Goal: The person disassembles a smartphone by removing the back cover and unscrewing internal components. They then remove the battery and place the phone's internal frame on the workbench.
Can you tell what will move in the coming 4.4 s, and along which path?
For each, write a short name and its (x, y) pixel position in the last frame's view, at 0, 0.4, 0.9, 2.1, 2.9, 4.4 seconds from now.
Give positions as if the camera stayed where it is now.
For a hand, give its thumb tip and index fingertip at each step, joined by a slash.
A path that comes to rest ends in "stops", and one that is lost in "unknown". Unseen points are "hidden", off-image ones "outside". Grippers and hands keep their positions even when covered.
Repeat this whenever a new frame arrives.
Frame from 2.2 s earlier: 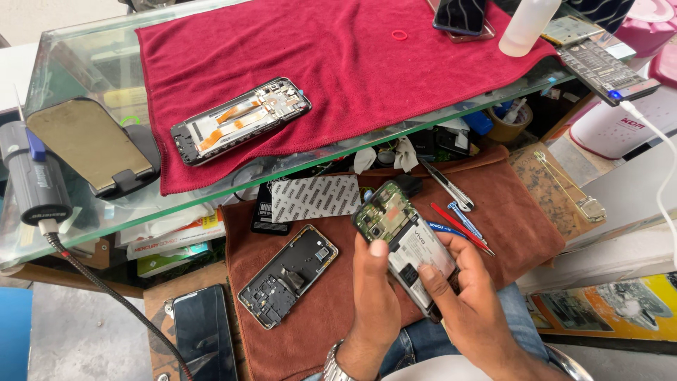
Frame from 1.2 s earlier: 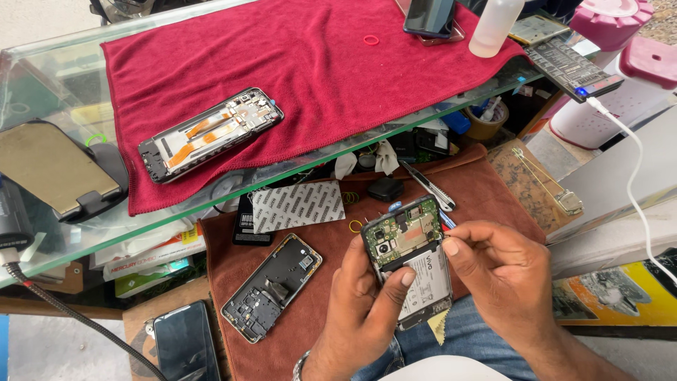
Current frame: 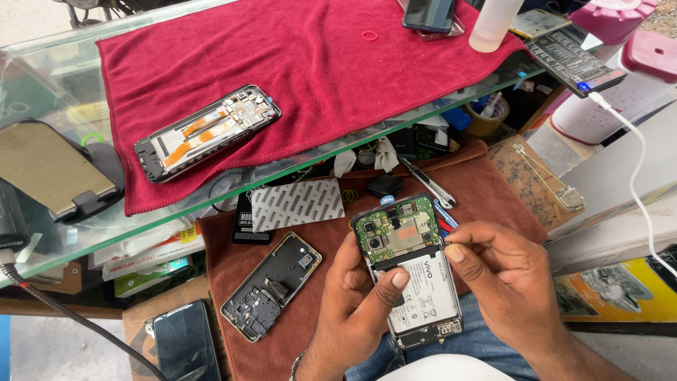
opened smartphone with green circuit board: (408, 271) (408, 271) (363, 258) (359, 257) (376, 253) (372, 265)
silver Vivo battery: (421, 292) (421, 293) (375, 273) (373, 270) hidden (385, 280)
left hand: (402, 273)/(394, 228) (399, 273)/(393, 227) (336, 249)/(355, 213) (324, 280)/(337, 211) (370, 295)/(366, 217) (335, 291)/(361, 216)
right hand: (457, 253)/(445, 242) (455, 252)/(443, 243) (399, 304)/(386, 258) (382, 308)/(382, 292) (395, 304)/(395, 293) (395, 304)/(396, 293)

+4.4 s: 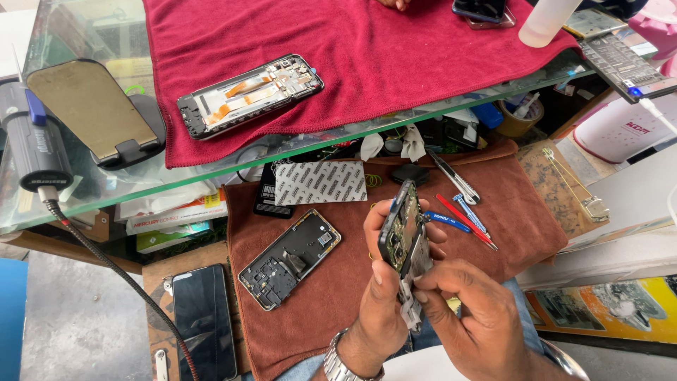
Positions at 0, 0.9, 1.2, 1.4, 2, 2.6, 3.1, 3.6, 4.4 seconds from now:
opened smartphone with green circuit board: (404, 249) (411, 243) (397, 238) (405, 238) (443, 255) (432, 243) (461, 294) (456, 345) (419, 371)
silver Vivo battery: (417, 265) (410, 259) (407, 258) hidden hidden hidden hidden (462, 349) outside
left hand: (373, 266)/(398, 199) (404, 276)/(413, 196) (390, 259)/(395, 186) (401, 262)/(402, 188) (422, 249)/(470, 236) (426, 253)/(453, 223) (483, 316)/(492, 280) (450, 337)/(462, 297) outside/(358, 284)
right hand: (421, 291)/(423, 281) (418, 298)/(417, 293) (415, 303)/(410, 282) (411, 304)/(413, 288) (429, 314)/(448, 319) (420, 307)/(430, 309) (463, 363)/(488, 368) outside outside

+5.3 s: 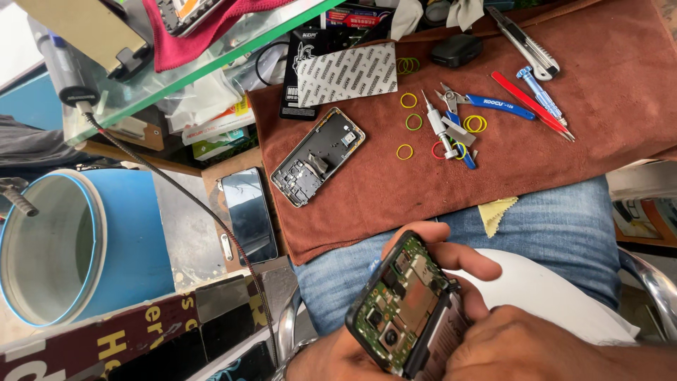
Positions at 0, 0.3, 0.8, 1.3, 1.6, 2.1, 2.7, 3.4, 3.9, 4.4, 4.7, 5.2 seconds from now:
opened smartphone with green circuit board: (413, 323) (425, 337) (422, 336) (428, 338) (419, 331) (434, 332) (438, 324) (345, 281) (415, 221) (423, 217) (424, 209) (420, 185)
silver Vivo battery: (442, 344) (456, 358) (450, 356) (455, 358) (447, 355) (464, 362) (458, 349) (463, 273) (451, 213) (459, 221) (462, 214) (461, 213)
left hand: outside/(437, 234) (448, 336)/(457, 272) (424, 285)/(459, 276) (449, 277)/(482, 305) (427, 306)/(458, 294) (423, 353)/(450, 269) (438, 343)/(461, 264) (304, 282)/(378, 201) (365, 159)/(421, 155) (372, 158)/(435, 153) (385, 154)/(413, 157) (445, 183)/(413, 147)
right hand: outside outside outside outside outside outside outside (505, 255)/(471, 242) (446, 167)/(423, 171) (448, 156)/(420, 166) (448, 157)/(415, 176) (455, 137)/(405, 161)

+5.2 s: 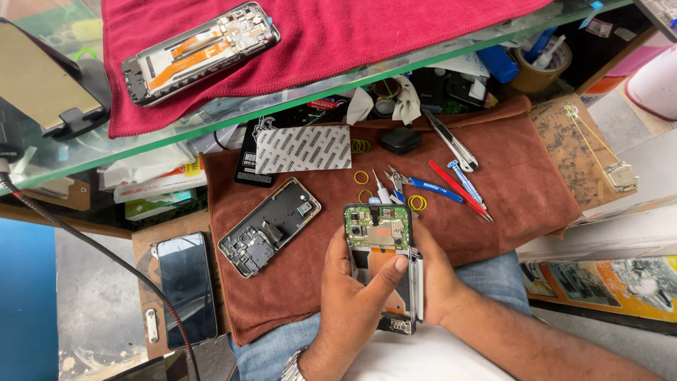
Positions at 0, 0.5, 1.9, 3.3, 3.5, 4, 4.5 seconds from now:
opened smartphone with green circuit board: (381, 259) (347, 256) (290, 208) (260, 217) (260, 216) (306, 191) outside
silver Vivo battery: (418, 288) (431, 262) (450, 233) stops
left hand: (405, 261)/(374, 223) (333, 231)/(345, 224) (285, 246)/(263, 184) (274, 251)/(225, 211) (273, 253)/(223, 210) (313, 235)/(259, 161) (381, 32)/outside
right hand: (410, 215)/(365, 234) (432, 196)/(416, 242) (460, 178)/(431, 210) stops

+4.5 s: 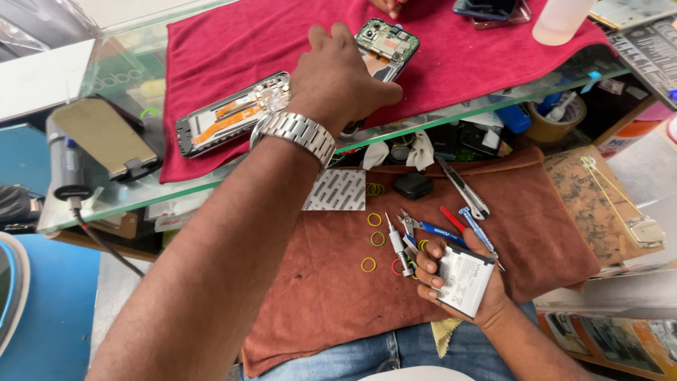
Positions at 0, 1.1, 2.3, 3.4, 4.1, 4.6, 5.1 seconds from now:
opened smartphone with green circuit board: (381, 58) (362, 73) stops
silver Vivo battery: (463, 282) (362, 295) (333, 271) (318, 272) (305, 260) (369, 290) (413, 311)
black battery tester board: (651, 58) (651, 58) (554, 201) (392, 259) (437, 253) (416, 222) (425, 228)
white battery with yellow edges: (626, 11) (626, 11) (551, 132) (373, 222) (362, 234) stops
white charging cable: hidden outside (614, 377) (518, 349) hidden hidden hidden
left hand: (393, 97)/(340, 37) (365, 287)/(365, 272) (348, 274)/(334, 244) (364, 272)/(367, 270) (319, 267)/(300, 233) (360, 280)/(357, 264) (384, 317)/(380, 288)
right hand: (472, 228)/(443, 255) (418, 284)/(429, 238) (559, 245)/(584, 156) (400, 297)/(383, 234) (450, 306)/(434, 232) (411, 254)/(421, 225) (428, 292)/(412, 277)

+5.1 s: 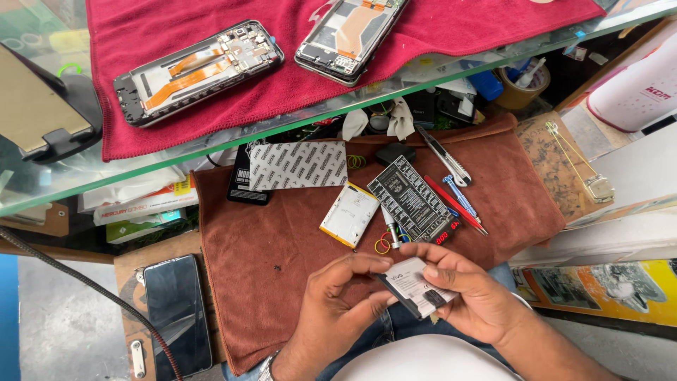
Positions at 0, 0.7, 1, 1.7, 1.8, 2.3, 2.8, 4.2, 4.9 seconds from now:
silver Vivo battery: (418, 287) (416, 286) (416, 285) (428, 327) (436, 322) (455, 323) (459, 330) (444, 305) (445, 307)
black battery tester board: (413, 201) (413, 201) (413, 201) (413, 201) (413, 201) (416, 203) (401, 279) (431, 272) (433, 275)
white charging cable: hidden (527, 301) (527, 301) (527, 301) (527, 301) (531, 302) (549, 314) (539, 271) (546, 272)
left hand: (393, 297)/(387, 268) (357, 259)/(374, 252) (374, 269)/(375, 257) (405, 287)/(405, 271) (404, 239)/(398, 210) (400, 185)/(387, 167) (374, 287)/(365, 236) (394, 305)/(384, 295) (398, 305)/(384, 298)
right hand: (430, 266)/(406, 253) (427, 275)/(421, 254) (427, 274)/(421, 254) (445, 295)/(396, 295) (454, 284)/(412, 285) (472, 288)/(434, 292) (480, 289)/(430, 293) (419, 324)/(445, 276) (423, 324)/(446, 279)

